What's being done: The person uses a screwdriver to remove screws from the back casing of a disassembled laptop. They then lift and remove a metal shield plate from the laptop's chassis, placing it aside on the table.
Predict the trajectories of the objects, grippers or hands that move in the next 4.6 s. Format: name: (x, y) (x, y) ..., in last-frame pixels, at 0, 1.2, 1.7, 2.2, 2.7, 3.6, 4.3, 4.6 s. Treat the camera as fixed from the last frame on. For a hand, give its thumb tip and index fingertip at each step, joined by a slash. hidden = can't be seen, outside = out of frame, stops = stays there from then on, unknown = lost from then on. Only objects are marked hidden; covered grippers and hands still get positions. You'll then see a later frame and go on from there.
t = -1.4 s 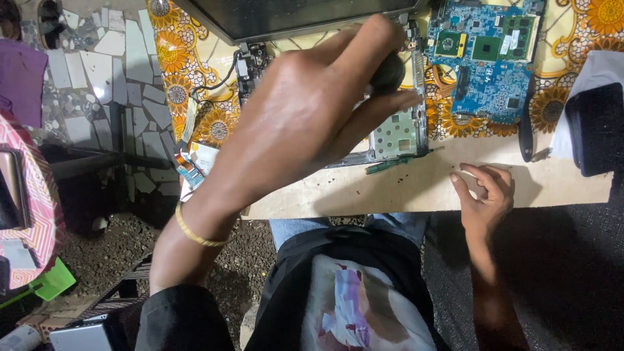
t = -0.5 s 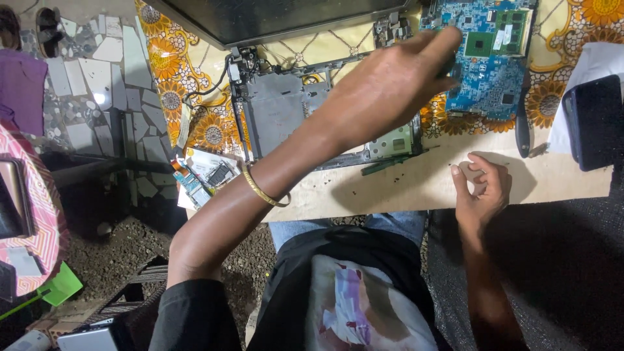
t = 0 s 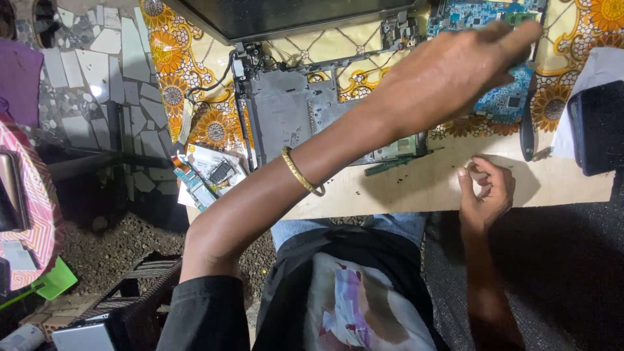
blue-handled screwdriver: hidden (450, 16) (492, 21) (540, 26) (544, 35) hidden hidden hidden
left hand: (508, 68)/(523, 46) (457, 30)/(442, 28) (450, 43)/(504, 17) (504, 60)/(492, 72) (504, 62)/(506, 63) (498, 46)/(516, 69) (504, 15)/(503, 47) (503, 39)/(493, 54)
right hand: (462, 169)/(474, 161) (449, 66)/(442, 74) (440, 67)/(444, 78) (467, 77)/(478, 63) (488, 77)/(533, 23) (508, 50)/(569, 0) (464, 67)/(546, 2) (464, 76)/(544, 0)

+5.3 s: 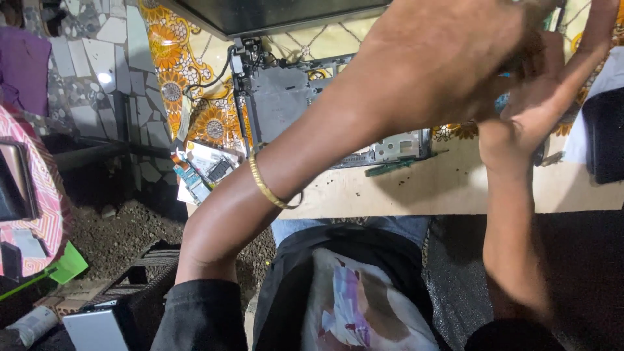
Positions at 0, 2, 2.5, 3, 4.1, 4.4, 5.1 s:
blue-handled screwdriver: hidden hidden (592, 76) hidden hidden (428, 103) (296, 139)
left hand: (492, 73)/(522, 42) (516, 47)/(504, 65) (499, 59)/(567, 16) unknown
right hand: (479, 106)/(565, 1) (461, 97)/(479, 99) (483, 151)/(491, 162) (459, 170)/(467, 167) (471, 169)/(475, 167) (473, 168)/(477, 166) (451, 147)/(457, 140)

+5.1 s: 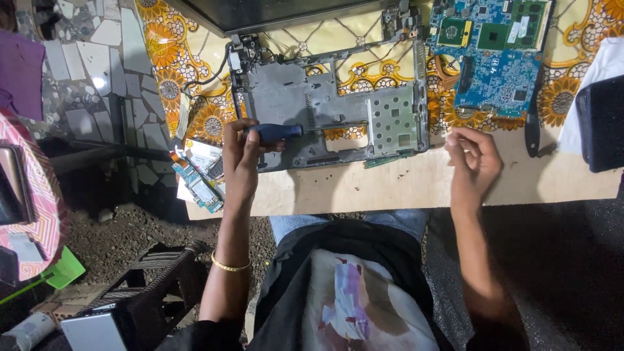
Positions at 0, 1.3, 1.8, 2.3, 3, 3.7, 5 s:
blue-handled screwdriver: (295, 131) (312, 156) (325, 156) (323, 153) (275, 154) (270, 158) (276, 174)
perforated metal shield plate: (393, 121) (393, 121) (399, 118) (448, 93) (451, 160) (523, 11) (523, 11)
left hand: (250, 132)/(255, 123) (308, 166)/(304, 156) (325, 162)/(319, 151) (323, 163)/(316, 151) (276, 168)/(271, 159) (267, 177)/(267, 167) (274, 196)/(268, 176)
right hand: (449, 136)/(456, 129) (427, 133)/(432, 124) (401, 144)/(434, 99) (449, 111)/(444, 117) (482, 159)/(472, 161) (541, 103)/(532, 101) (341, 158)/(334, 163)

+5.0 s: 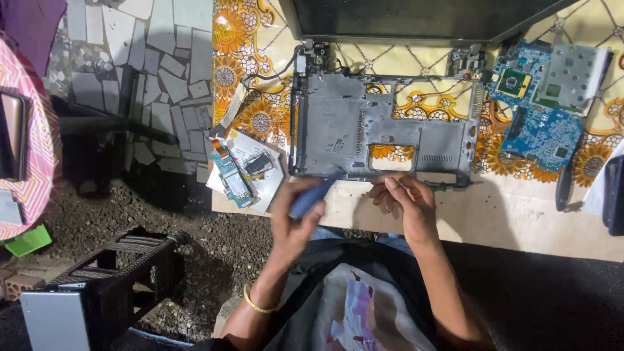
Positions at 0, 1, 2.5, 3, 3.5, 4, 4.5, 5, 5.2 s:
blue-handled screwdriver: (327, 183) (246, 120) (237, 69) (254, 84) (284, 173) (453, 259) (488, 236) (478, 230) (478, 229)
left hand: (322, 204)/(317, 184) (235, 131)/(223, 121) (214, 58)/(220, 69) (232, 73)/(235, 77) (282, 195)/(276, 176) (418, 272)/(415, 251) (403, 216)/(403, 209) (400, 202)/(403, 198) (397, 203)/(401, 201)
right hand: (387, 179)/(376, 182) (395, 172)/(383, 174) (394, 171)/(383, 175) (399, 184)/(386, 182) (368, 225)/(358, 216) (445, 239)/(422, 231) (470, 227)/(474, 221) (461, 219)/(458, 217) (461, 220)/(459, 217)

